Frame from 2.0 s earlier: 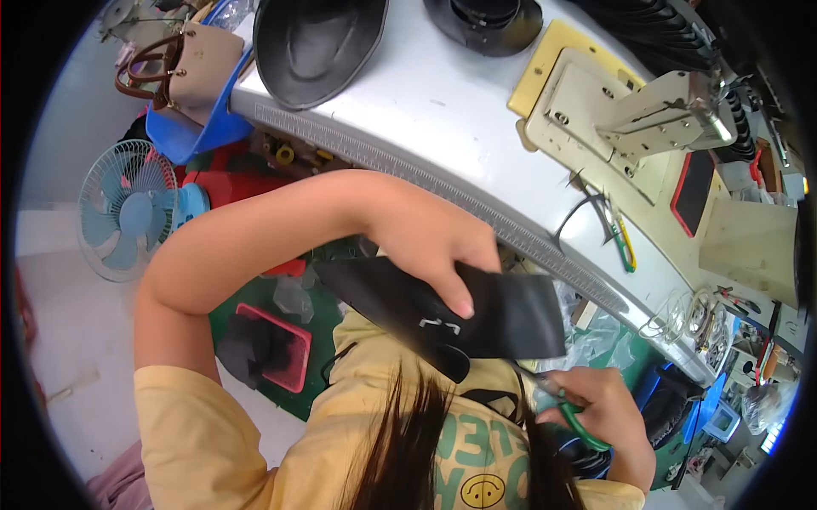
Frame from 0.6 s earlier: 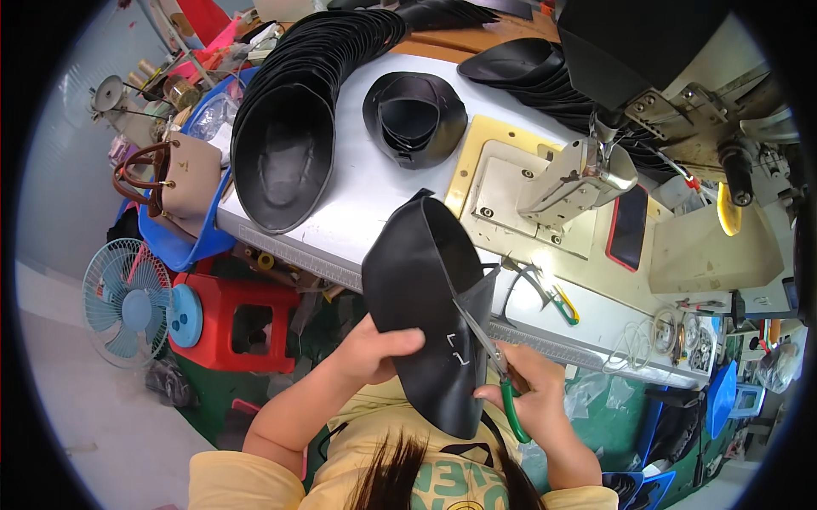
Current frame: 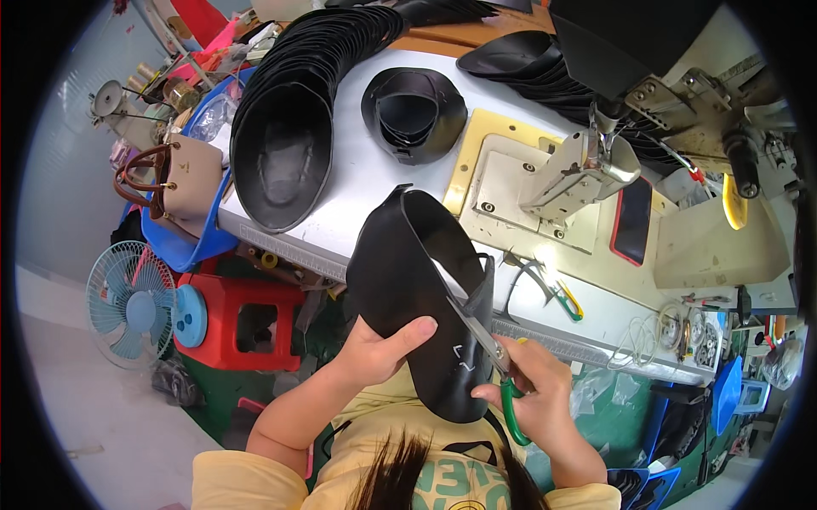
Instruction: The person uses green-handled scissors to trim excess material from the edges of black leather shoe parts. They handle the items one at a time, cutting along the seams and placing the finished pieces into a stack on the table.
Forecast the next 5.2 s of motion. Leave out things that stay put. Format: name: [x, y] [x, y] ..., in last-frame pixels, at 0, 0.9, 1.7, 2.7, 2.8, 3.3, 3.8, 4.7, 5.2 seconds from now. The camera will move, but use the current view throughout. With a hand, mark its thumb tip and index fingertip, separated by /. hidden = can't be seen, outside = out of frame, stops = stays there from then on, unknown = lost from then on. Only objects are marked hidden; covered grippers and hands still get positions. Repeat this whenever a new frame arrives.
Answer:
green-handled scissors: [499, 361] [539, 333] [492, 335] [497, 326] [497, 322] [484, 328] [498, 347] [497, 370] [504, 380]
black leather shoe upper: [421, 303] [343, 318] [279, 174] stops
black leather shoe upper: [414, 115] [414, 115] [418, 115] [409, 133] [412, 135] [412, 215] [430, 262] [418, 274] [413, 292]
left hand: [429, 328]/[441, 298] [311, 288]/[344, 269] [389, 111]/[351, 106] [384, 127]/[346, 126] [385, 132]/[348, 133] [398, 236]/[405, 217] [442, 279]/[448, 258] [419, 294]/[423, 253] [430, 301]/[429, 276]
right hand: [471, 396]/[498, 339] [504, 357]/[525, 317] [471, 368]/[486, 327] [473, 358]/[491, 315] [472, 355]/[489, 311] [465, 370]/[480, 311] [480, 388]/[483, 338] [477, 408]/[490, 356] [504, 415]/[473, 378]

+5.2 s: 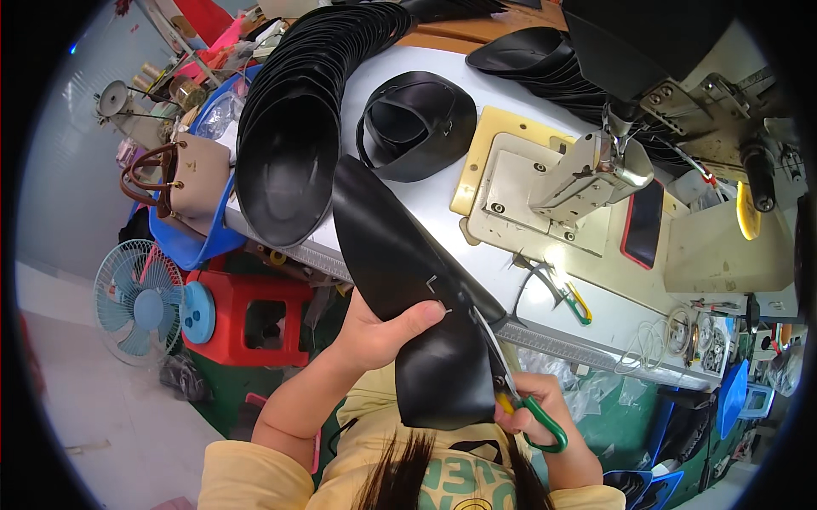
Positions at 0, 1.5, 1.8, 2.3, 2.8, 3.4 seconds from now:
green-handled scissors: [511, 386] [501, 382] [500, 375] [519, 388] [522, 366] [519, 369]
black leather shoe upper: [421, 296] [421, 295] [412, 271] [409, 355] [504, 316] [499, 335]
left hand: [438, 307]/[438, 281] [442, 318]/[442, 291] [220, 244]/[242, 248] [411, 356]/[431, 340] [477, 334]/[474, 322] [486, 336]/[469, 317]
right hand: [510, 422]/[480, 383] [477, 425]/[484, 380] [484, 407]/[500, 364] [524, 417]/[534, 368] [490, 411]/[509, 328] [507, 418]/[498, 348]

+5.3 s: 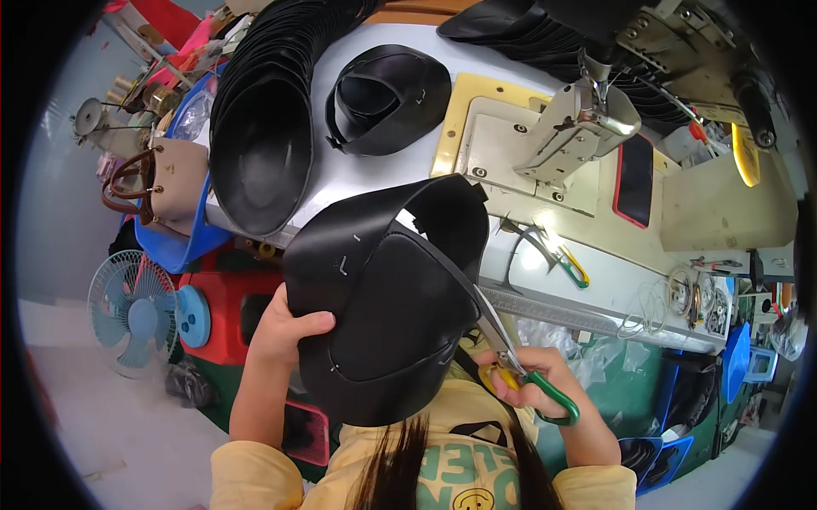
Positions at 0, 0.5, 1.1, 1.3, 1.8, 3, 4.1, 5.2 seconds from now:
green-handled scissors: [509, 361] [508, 356] [510, 362] [503, 358] [501, 353] [509, 365] [498, 407] [490, 420]
black leather shoe upper: [386, 300] [378, 293] [374, 291] [381, 295] [382, 293] [396, 299] [398, 373] [406, 392]
left hand: [335, 320]/[336, 272] [325, 315]/[327, 266] [321, 309]/[322, 263] [324, 312]/[327, 272] [329, 316]/[332, 281] [336, 342]/[345, 309] [400, 374]/[421, 362] [429, 386]/[447, 379]
right hand: [504, 400]/[482, 356] [509, 393]/[479, 355] [498, 402]/[487, 356] [492, 396]/[479, 351] [497, 393]/[480, 353] [499, 408]/[489, 360] [500, 437]/[494, 404] [493, 447]/[497, 412]

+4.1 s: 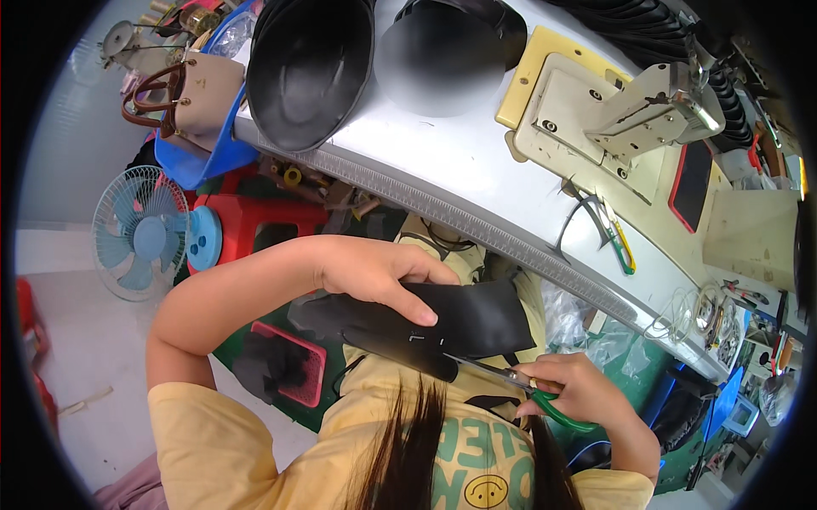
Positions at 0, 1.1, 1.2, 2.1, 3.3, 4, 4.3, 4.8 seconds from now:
green-handled scissors: [521, 381] [509, 393] [510, 394] [550, 308] [585, 299] [554, 294] [537, 291] [525, 292]
black leather shoe upper: [428, 325] [425, 347] [427, 348] [468, 234] [444, 229] [296, 71] stops
left hand: [432, 328]/[453, 317] [452, 345]/[470, 341] [454, 349]/[470, 344] [458, 262]/[477, 219] [392, 217]/[411, 181] [418, 26]/[402, 3] [391, 13]/[399, 1] [309, 37]/[310, 35]
right hand: [516, 415]/[517, 377] [507, 424]/[517, 387] [507, 426]/[516, 388] [514, 352]/[546, 279] [544, 320]/[575, 278] [531, 318]/[545, 282] [510, 324]/[532, 284] [504, 327]/[525, 285]

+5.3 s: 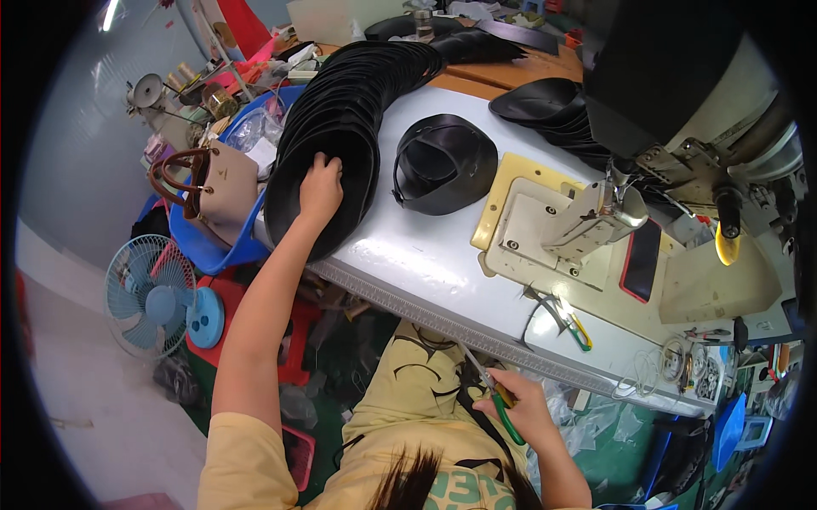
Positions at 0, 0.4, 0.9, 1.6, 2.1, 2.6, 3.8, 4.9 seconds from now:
green-handled scissors: [488, 381] [496, 375] [512, 369] [514, 372] [511, 383] [513, 389] [518, 393] [532, 369]
black leather shoe upper: [446, 164] [446, 164] [445, 162] [439, 270] [449, 302] [450, 310] [439, 324] [499, 338]
left hand: [337, 172]/[336, 165] [401, 181]/[409, 182] [422, 151]/[405, 130] [432, 308]/[436, 278] [460, 326]/[464, 300] [465, 334]/[468, 310] [340, 285]/[354, 276] [492, 330]/[490, 321]
right hand: [475, 407]/[488, 372] [481, 400]/[496, 370] [497, 408]/[496, 356] [491, 406]/[518, 359] [496, 416]/[505, 376] [495, 418]/[504, 385] [504, 422]/[519, 385] [507, 400]/[527, 341]

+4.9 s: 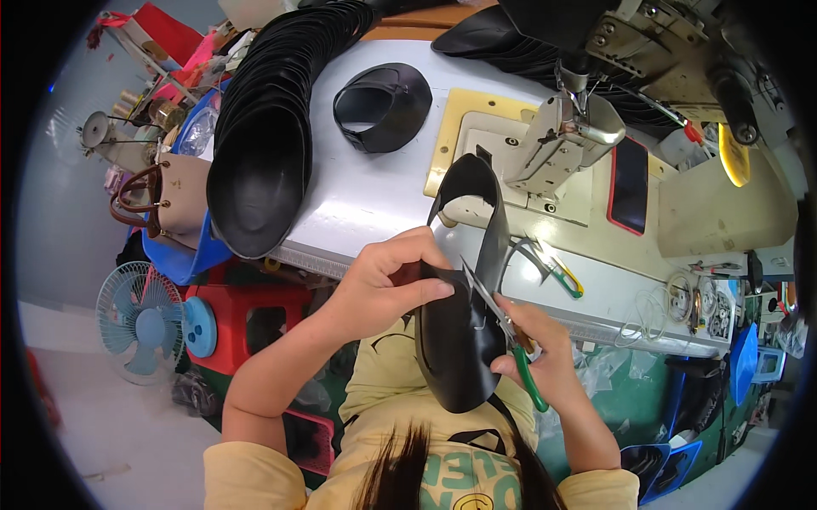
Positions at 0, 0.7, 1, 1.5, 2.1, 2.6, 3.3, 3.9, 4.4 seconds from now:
green-handled scissors: [509, 331] [511, 329] [513, 328] [519, 337] [522, 358] [525, 358] [525, 370] [519, 374] [513, 377]
black leather shoe upper: [462, 300] [449, 314] [452, 314] [445, 318] [435, 317] [457, 290] [397, 311] [394, 313] [394, 318]
left hand: [447, 293]/[443, 283] [466, 269]/[457, 266] [471, 267]/[462, 266] [464, 280]/[457, 272] [452, 297]/[448, 289] [378, 270]/[375, 232] [351, 331]/[352, 293] [348, 333]/[351, 302] [347, 343]/[351, 318]
right hand: [483, 371]/[499, 298] [491, 376]/[494, 309] [489, 372]/[494, 310] [492, 377]/[505, 322] [502, 399]/[505, 347] [515, 398]/[506, 359] [515, 410]/[504, 364] [505, 413]/[498, 369] [501, 415]/[491, 373]

